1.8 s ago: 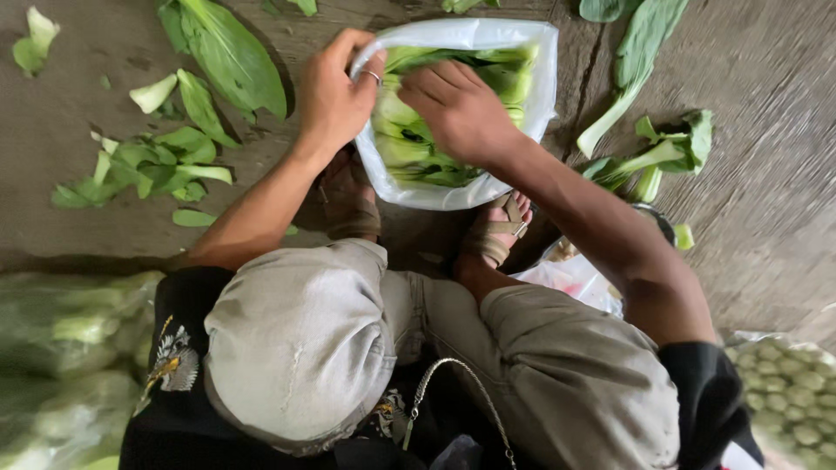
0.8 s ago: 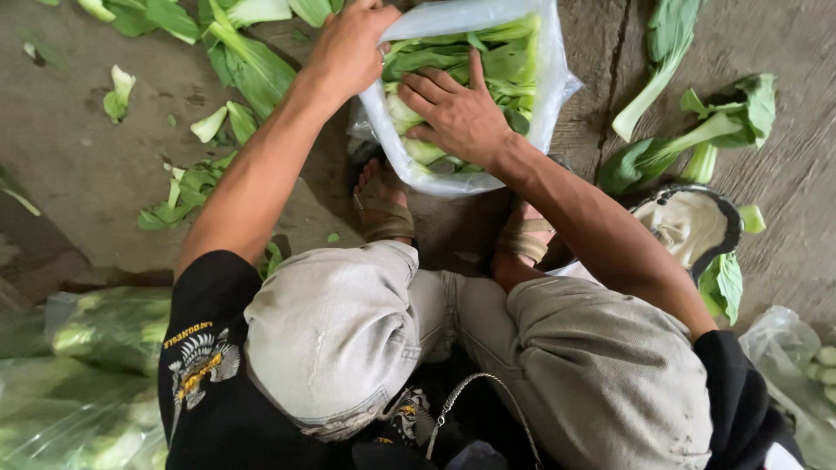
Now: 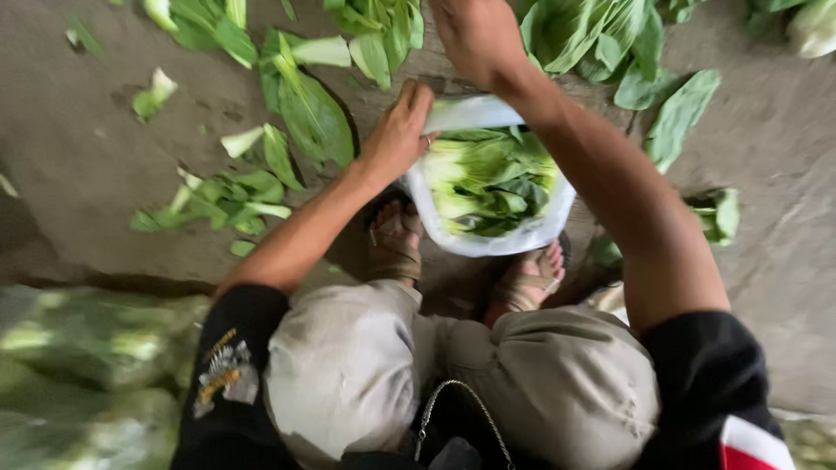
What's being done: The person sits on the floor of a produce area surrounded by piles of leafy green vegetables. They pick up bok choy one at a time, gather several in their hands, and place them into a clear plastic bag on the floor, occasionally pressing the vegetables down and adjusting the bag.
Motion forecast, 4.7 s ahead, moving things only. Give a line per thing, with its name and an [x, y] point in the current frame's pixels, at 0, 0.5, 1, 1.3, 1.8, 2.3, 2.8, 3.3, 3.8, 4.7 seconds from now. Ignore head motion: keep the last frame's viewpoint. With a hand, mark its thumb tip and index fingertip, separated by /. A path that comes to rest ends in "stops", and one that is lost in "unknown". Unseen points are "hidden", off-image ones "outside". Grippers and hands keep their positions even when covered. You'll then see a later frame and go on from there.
clear plastic bag of bok choy: [490, 176] [482, 179] [485, 165] [478, 165] [476, 164] [479, 164] [485, 161] [470, 139] [450, 121] [460, 128]
handful of bok choy: hidden [534, 89] [469, 130] [474, 139] [475, 136] [477, 144] [480, 128] hidden hidden hidden
left hand: [432, 134]/[429, 97] [429, 130]/[420, 97] [419, 123]/[404, 96] [418, 120]/[402, 95] [409, 121]/[407, 100] [410, 133]/[397, 103] [390, 163]/[388, 162] [385, 178]/[364, 181] [416, 209]/[424, 203] [422, 462]/outside

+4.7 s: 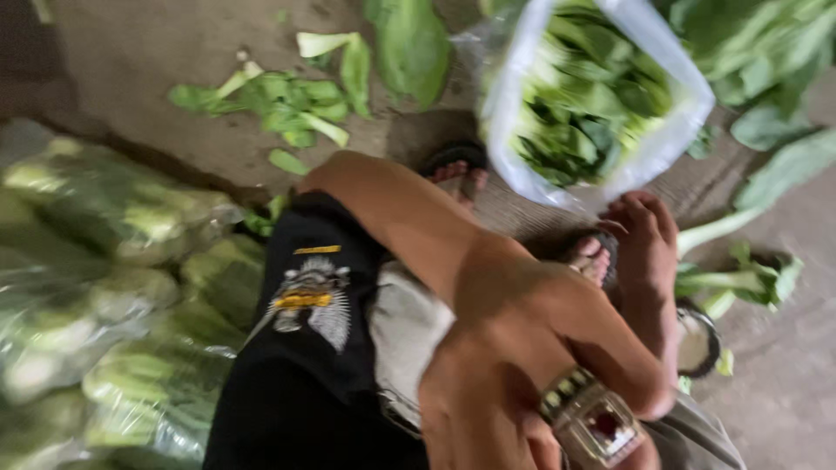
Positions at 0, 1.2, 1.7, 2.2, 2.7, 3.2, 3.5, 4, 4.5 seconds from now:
bok choy head: hidden hidden hidden hidden hidden [795, 161] [755, 192] [638, 166] [691, 87]
bok choy head: hidden hidden hidden hidden hidden outside outside outside [834, 259]

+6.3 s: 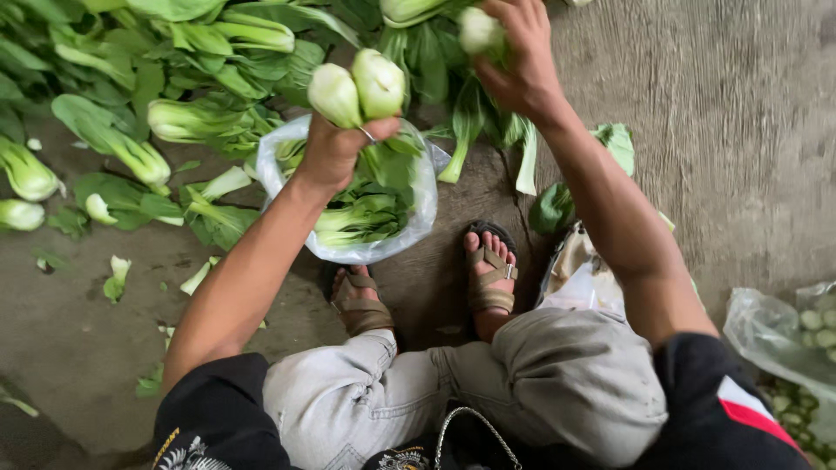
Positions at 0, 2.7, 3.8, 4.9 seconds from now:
clear plastic bag of bok choy: [347, 191] hidden [332, 170] [338, 174]
bok choy head: [342, 107] [372, 196] [323, 172] hidden
bok choy head: [381, 97] [308, 185] [269, 150] hidden
bok choy head: hidden [326, 148] [288, 128] hidden

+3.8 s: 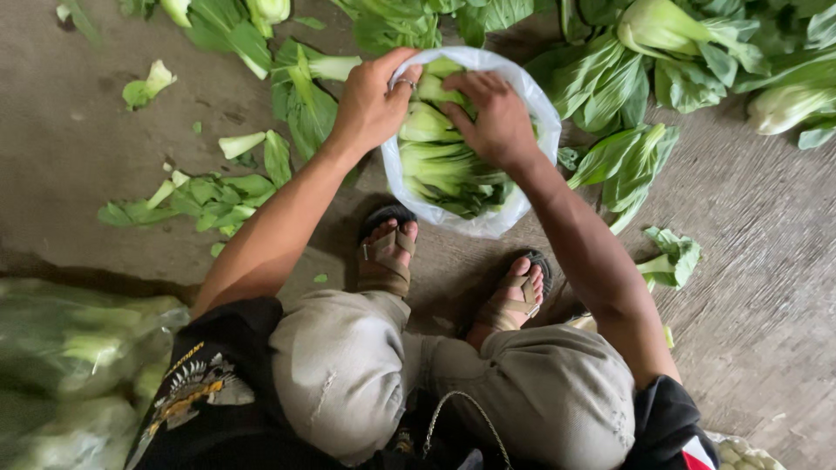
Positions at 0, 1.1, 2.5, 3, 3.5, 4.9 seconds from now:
clear plastic bag of bok choy: [468, 141] [452, 138] [445, 154] stops
left hand: [419, 70]/[424, 57] [381, 166]/[385, 191] [569, 294]/[579, 281] outside [618, 409]/[672, 410] outside
right hand: [443, 106]/[445, 87] [410, 180]/[408, 168] [649, 186]/[668, 175] unknown

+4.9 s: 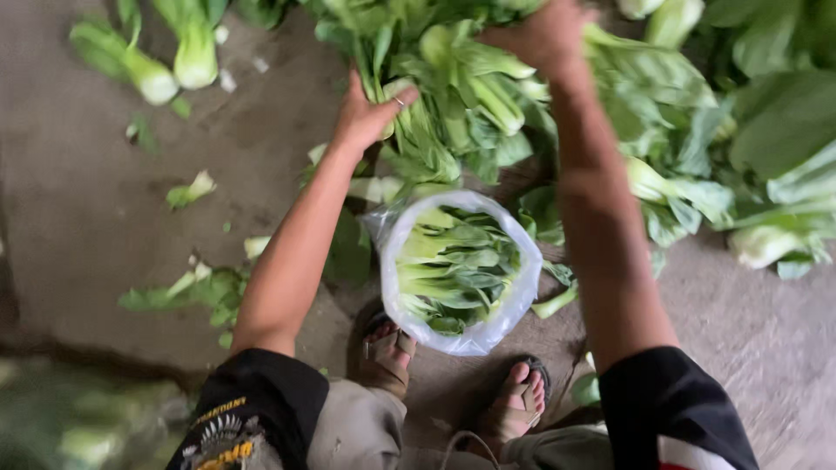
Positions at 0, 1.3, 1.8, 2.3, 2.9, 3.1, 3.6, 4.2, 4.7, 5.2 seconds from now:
large leafy bunch of bok choy: [451, 78] [690, 385] stops
bok choy head: hidden hidden [519, 237] [486, 239] [554, 323] [540, 326] [447, 220] [492, 277] [494, 269] [510, 273]
large bok choy head: hidden hidden [546, 292] [742, 388] [580, 328] [554, 321] [466, 203] [510, 272] [521, 264] [522, 265]
small bok choy head: hidden hidden hidden hidden hidden hidden hidden [558, 259] [564, 278] [561, 270]

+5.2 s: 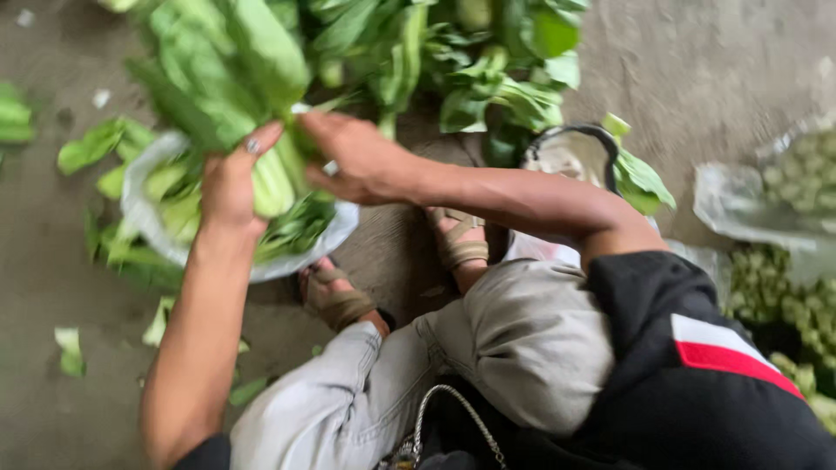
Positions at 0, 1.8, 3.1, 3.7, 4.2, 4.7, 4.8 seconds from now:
bok choy head: [242, 137] hidden [359, 104] [260, 55] [256, 137] [294, 186] [281, 183]
large bok choy head: [268, 117] hidden [367, 147] [318, 97] [330, 124] [326, 132] [317, 130]
small bok choy head: [285, 85] hidden hidden [387, 76] [394, 112] [394, 123] [384, 117]
left hand: [272, 132]/[261, 99] [261, 118]/[251, 94] [359, 166]/[337, 44] [345, 151]/[296, 51] [346, 159]/[255, 85] [368, 174]/[300, 102] [358, 166]/[307, 100]
right hand: [311, 174]/[300, 116] [295, 182]/[250, 139] [342, 47]/[319, 101] [363, 131]/[356, 66] [360, 155]/[357, 67] [361, 154]/[358, 87] [362, 146]/[352, 83]

